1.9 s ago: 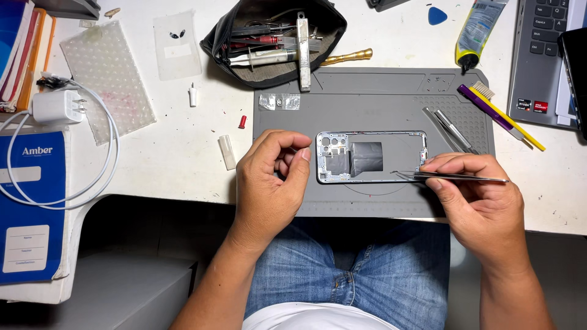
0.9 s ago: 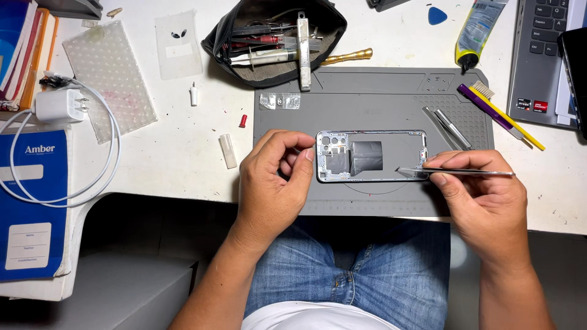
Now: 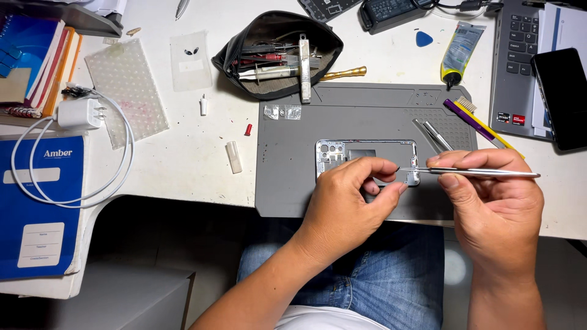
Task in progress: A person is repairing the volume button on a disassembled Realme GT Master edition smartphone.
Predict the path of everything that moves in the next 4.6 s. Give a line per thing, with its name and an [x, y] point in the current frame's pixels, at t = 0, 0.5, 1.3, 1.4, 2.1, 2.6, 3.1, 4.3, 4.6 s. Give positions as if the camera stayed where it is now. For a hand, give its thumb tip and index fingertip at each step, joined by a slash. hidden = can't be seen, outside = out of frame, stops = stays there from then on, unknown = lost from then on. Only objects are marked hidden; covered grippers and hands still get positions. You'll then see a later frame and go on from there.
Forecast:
metal tweezers: [472, 171] [468, 177] [412, 204] [412, 205] [394, 187] [375, 175] [371, 172] [364, 175] [364, 177]
left hand: [401, 188]/[393, 173] [389, 183]/[391, 180] [385, 210]/[381, 217] [385, 211]/[381, 217] [361, 199]/[360, 190] [337, 185]/[342, 183] [344, 183]/[350, 185] stops
right hand: [443, 174]/[465, 166] [440, 179]/[460, 171] [412, 205]/[402, 200] [412, 206]/[402, 202] [401, 190]/[393, 194] [377, 179]/[375, 176] [370, 178]/[368, 175] [368, 185]/[365, 181] [370, 187]/[363, 184]

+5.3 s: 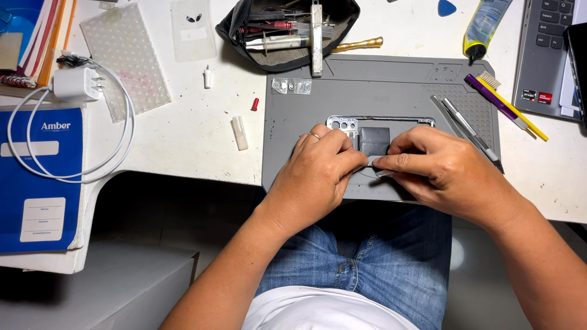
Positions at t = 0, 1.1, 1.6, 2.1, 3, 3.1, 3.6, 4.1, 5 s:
metal tweezers: hidden [449, 129] [426, 148] [421, 149] [421, 167] [421, 167] [423, 158] [425, 159] [424, 151]
right hand: [390, 173]/[374, 165] [454, 123]/[430, 127] [404, 157]/[404, 148] [400, 158]/[398, 152] [397, 165]/[397, 163] [397, 166]/[398, 163] [400, 163]/[402, 154] [400, 163]/[403, 155] [401, 155]/[402, 148]

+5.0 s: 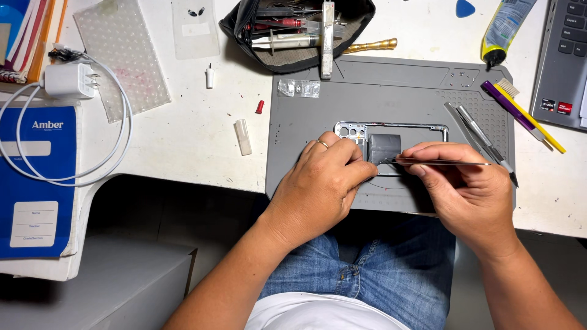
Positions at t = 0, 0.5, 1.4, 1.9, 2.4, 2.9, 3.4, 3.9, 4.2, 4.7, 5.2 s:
left hand: [361, 172]/[370, 175] [360, 172]/[370, 174] [359, 171]/[373, 173] [361, 171]/[371, 173] [364, 175]/[379, 172] [365, 174]/[379, 174] [364, 174]/[378, 174] [364, 174]/[377, 175] [364, 174]/[378, 174] [365, 173]/[375, 165] [350, 172]/[373, 163]
right hand: [413, 165]/[415, 158] [411, 168]/[412, 159] [413, 171]/[413, 165] [413, 172]/[410, 164] [414, 173]/[409, 165] [417, 169]/[412, 159] [414, 164]/[406, 165] [415, 165]/[408, 171] [414, 166]/[409, 171] [416, 166]/[418, 177] [410, 163]/[405, 159]

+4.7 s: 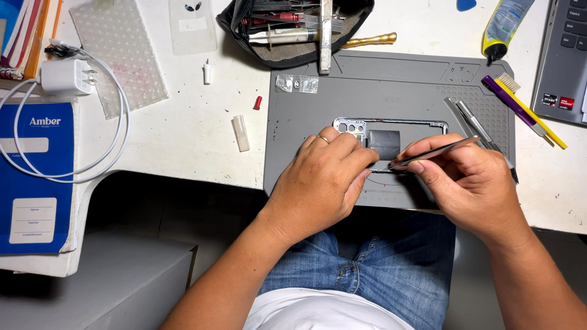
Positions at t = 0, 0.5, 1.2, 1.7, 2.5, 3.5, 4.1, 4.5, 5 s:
metal tweezers: [435, 152] [429, 152] [419, 153] [416, 148] [416, 147] [417, 147] [418, 147] [430, 145] [425, 146]
left hand: [364, 169]/[374, 161] [349, 168]/[371, 159] stops
right hand: [415, 162]/[417, 173] [409, 159]/[404, 155] [401, 163]/[395, 159] [397, 161]/[399, 164] [399, 160]/[399, 161] [400, 157]/[397, 152] [401, 157]/[398, 152] [412, 157]/[409, 150] [408, 157]/[405, 156]

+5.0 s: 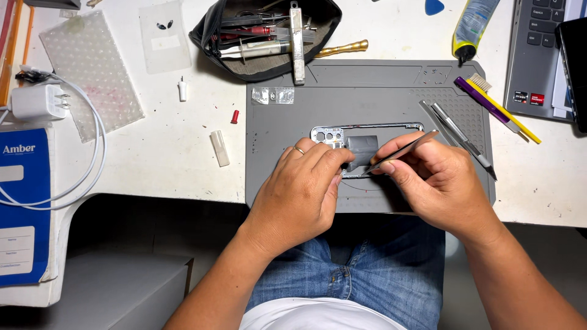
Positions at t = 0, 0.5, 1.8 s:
metal tweezers: [402, 151] [400, 153] [503, 151]
smartphone mid-frame: [368, 151] [367, 151] [384, 175]
left hand: [331, 178]/[350, 162] [331, 179]/[349, 163] [363, 311]/[393, 312]
right hand: [387, 163]/[383, 162] [385, 165]/[382, 161] [511, 166]/[513, 148]

